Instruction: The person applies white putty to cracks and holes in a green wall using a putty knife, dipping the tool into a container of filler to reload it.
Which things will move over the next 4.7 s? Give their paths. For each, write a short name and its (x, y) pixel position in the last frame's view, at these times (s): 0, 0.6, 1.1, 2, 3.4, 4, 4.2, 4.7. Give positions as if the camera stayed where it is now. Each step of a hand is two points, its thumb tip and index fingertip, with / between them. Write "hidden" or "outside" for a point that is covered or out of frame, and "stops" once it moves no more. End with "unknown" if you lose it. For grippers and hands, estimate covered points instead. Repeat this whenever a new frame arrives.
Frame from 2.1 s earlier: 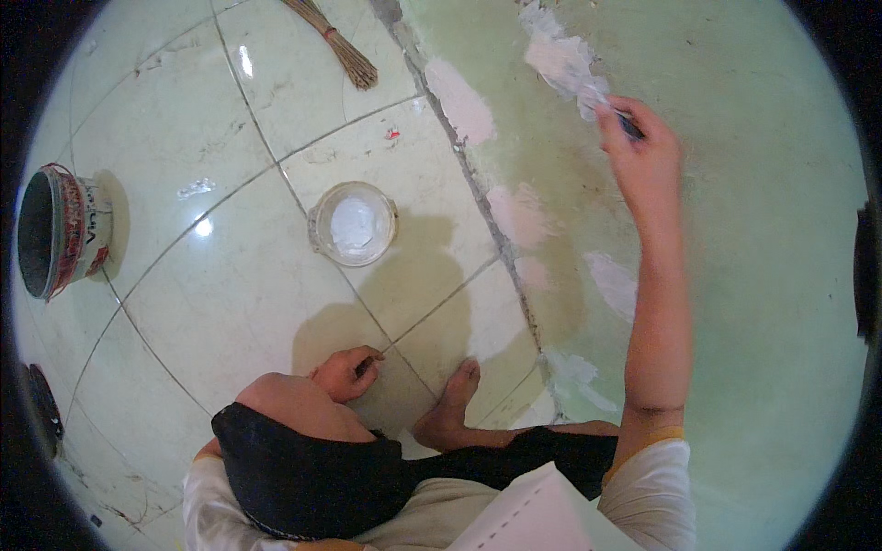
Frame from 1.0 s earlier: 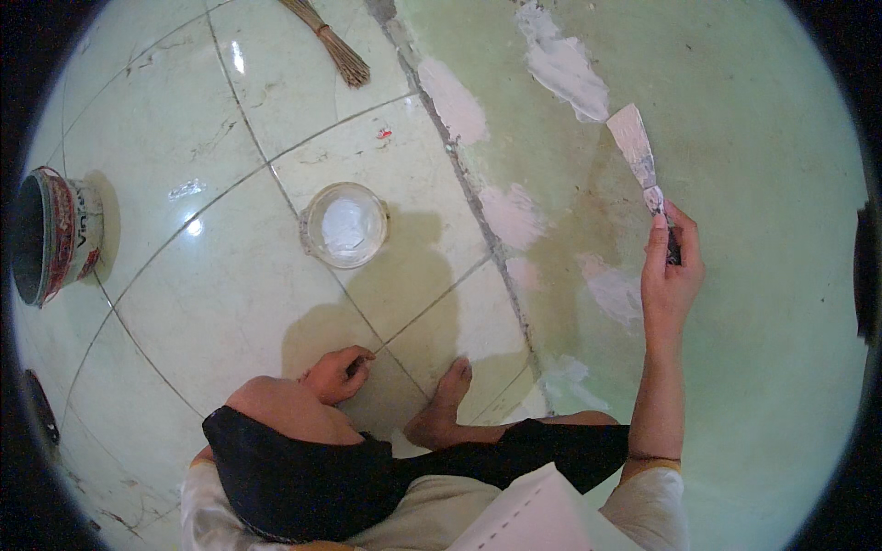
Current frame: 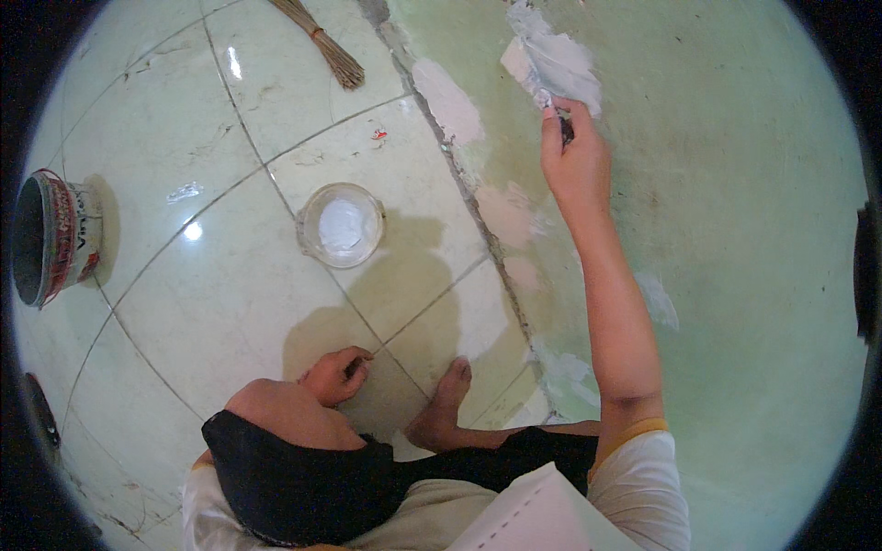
putty knife with dark handle: (540, 94) (548, 121) (616, 179) (380, 232) (366, 270) (350, 296) (351, 296) (370, 267)
clear plastic cup of white putty: (340, 225) (340, 225) (340, 225) (340, 225) (326, 232) (320, 236) (321, 232) (320, 223)
left hand: (366, 368)/(367, 361) (363, 367)/(366, 361) (362, 368)/(364, 358) (305, 294)/(311, 288) (307, 278)/(299, 268) (317, 294)/(308, 281) (322, 290)/(311, 274) (317, 277)/(306, 261)
right hand: (550, 117)/(556, 111) (566, 150)/(570, 137) (629, 212)/(631, 202) (404, 241)/(411, 232) (390, 294)/(390, 273) (369, 323)/(368, 295) (372, 318)/(366, 299) (393, 308)/(388, 295)

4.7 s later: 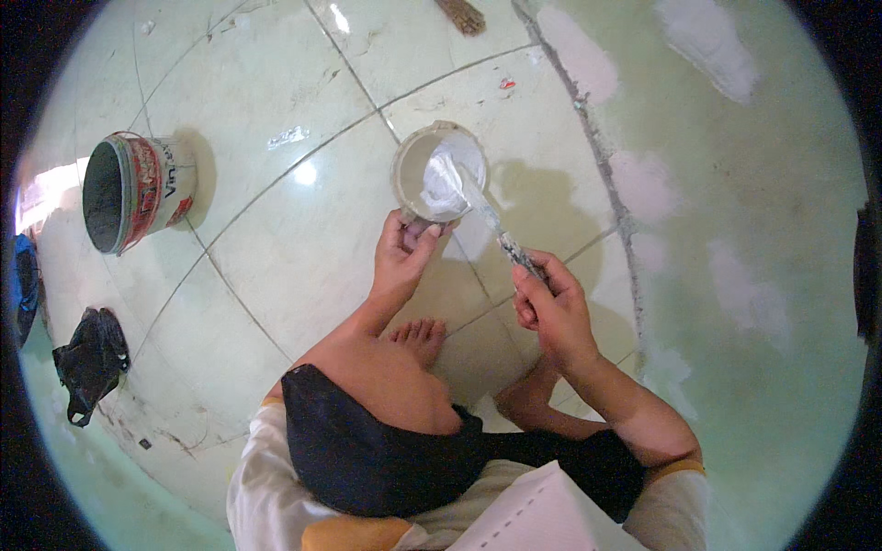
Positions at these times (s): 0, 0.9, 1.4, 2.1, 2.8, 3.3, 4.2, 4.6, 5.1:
putty knife with dark handle: (493, 225) (697, 36) (680, 12) (748, 83) (667, 26) (710, 58) (678, 55) (649, 3) outside
clear plastic cup of white putty: (441, 172) (422, 169) stops
left hand: (433, 229)/(423, 210) (419, 220)/(413, 215) (422, 254)/(417, 250) (445, 285)/(440, 284) (466, 310)/(463, 306) stops
right hand: (514, 273)/(510, 258) (725, 70)/(715, 75) (699, 32)/(687, 40) (760, 125)/(748, 130) (692, 57)/(680, 66) (729, 103)/(720, 102) (683, 96)/(686, 86) (661, 35)/(662, 33) (640, 18)/(642, 17)

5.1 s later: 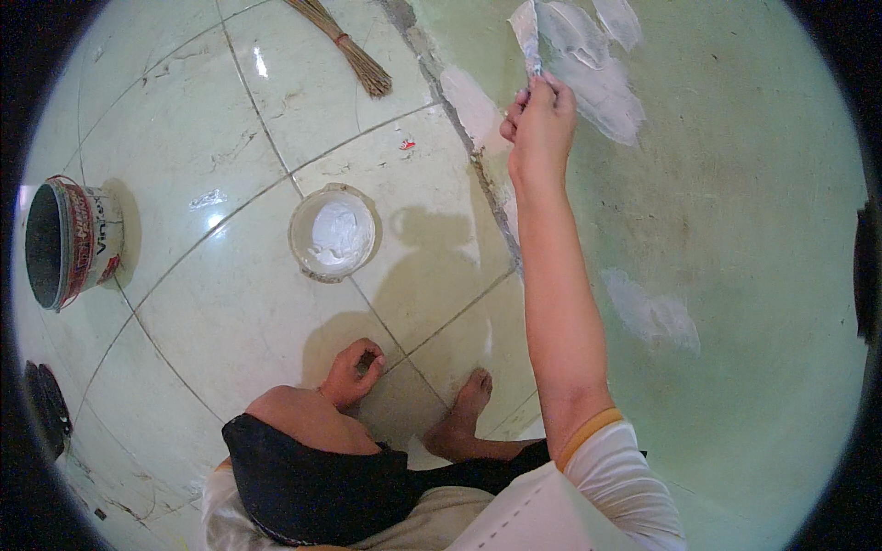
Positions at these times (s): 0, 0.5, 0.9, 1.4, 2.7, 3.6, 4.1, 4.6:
putty knife with dark handle: (532, 58) (558, 97) (607, 164) (534, 93) (664, 242) (641, 235) (563, 151) (472, 38)
left hand: (381, 361)/(378, 356) (380, 363)/(376, 359) (377, 362)/(373, 358) (373, 356)/(369, 352) (364, 339)/(360, 338) (356, 337)/(353, 338) (219, 240)/(215, 241) (225, 220)/(219, 224)
right hand: (536, 81)/(539, 78) (559, 121)/(564, 113) (609, 197)/(609, 188) (531, 118)/(532, 114) (663, 291)/(655, 272) (647, 276)/(635, 263) (587, 180)/(572, 183) (485, 53)/(481, 57)

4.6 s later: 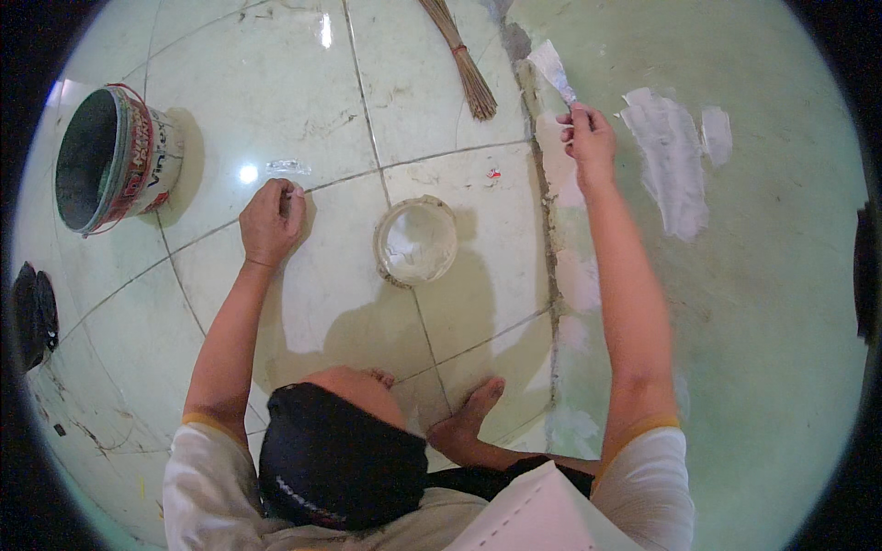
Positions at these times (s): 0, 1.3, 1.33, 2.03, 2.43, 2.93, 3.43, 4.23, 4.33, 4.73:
putty knife with dark handle: (565, 90) (536, 78) (534, 75) (537, 74) (532, 74) (548, 78) (575, 192) (448, 285) (446, 292) (441, 302)
clear plastic cup of white putty: (416, 241) (416, 241) (416, 241) (416, 241) (416, 241) (416, 241) (416, 241) (416, 241) (429, 261) (429, 258)
left hand: (298, 191)/(289, 192) (294, 196)/(286, 196) (294, 195)/(287, 195) (295, 194)/(287, 195) (296, 194)/(288, 195) (297, 193)/(289, 194) (295, 191)/(285, 193) (379, 286)/(379, 279) (383, 288)/(382, 281) (390, 295)/(387, 287)
right hand: (573, 108)/(568, 109) (531, 99)/(534, 100) (528, 92)/(532, 93) (537, 89)/(541, 92) (536, 90)/(542, 91) (553, 100)/(556, 104) (594, 203)/(591, 191) (473, 303)/(473, 296) (470, 310)/(472, 303) (461, 326)/(459, 315)

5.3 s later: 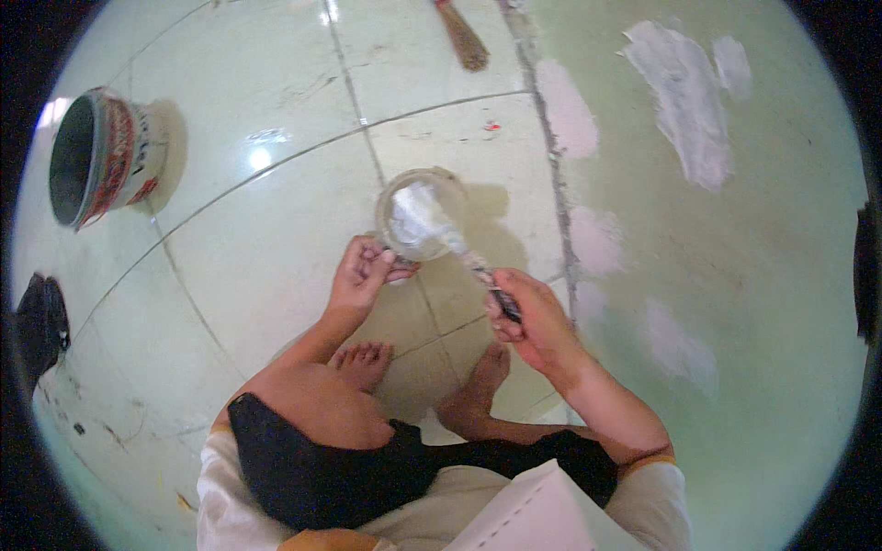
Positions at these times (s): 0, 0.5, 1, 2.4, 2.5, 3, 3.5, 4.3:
putty knife with dark handle: (466, 256) (534, 157) (515, 16) (521, 14) (526, 33) (540, 43) (545, 26) (520, 19)
left hand: (386, 256)/(384, 248) (315, 193)/(312, 198) (294, 166)/(284, 168) stops
right hand: (499, 277)/(487, 280) (557, 178)/(547, 184) (524, 25)/(519, 32) (523, 28)/(515, 31) (530, 47)/(519, 51) (553, 54)/(545, 58) (556, 29)/(551, 38) (519, 36)/(526, 39)

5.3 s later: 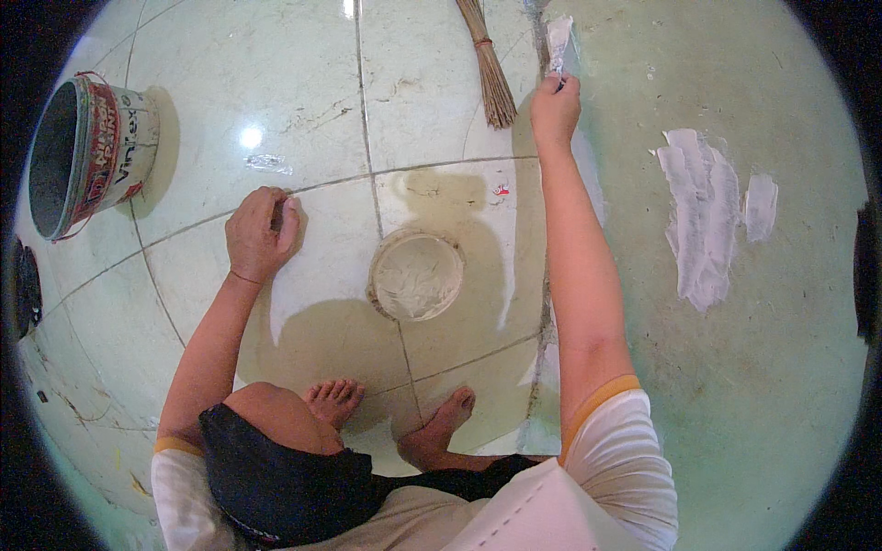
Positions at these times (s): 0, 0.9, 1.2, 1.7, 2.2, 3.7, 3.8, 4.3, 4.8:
putty knife with dark handle: (558, 61) (569, 85) (549, 81) (559, 109) (552, 68) (642, 190) (650, 177) (653, 289) (683, 222)
right hand: (554, 77)/(561, 79) (561, 108)/(570, 109) (540, 105)/(550, 105) (549, 128)/(558, 127) (542, 85)/(551, 86) (623, 224)/(638, 208) (632, 204)/(646, 189) (627, 314)/(646, 291) (660, 254)/(673, 236)

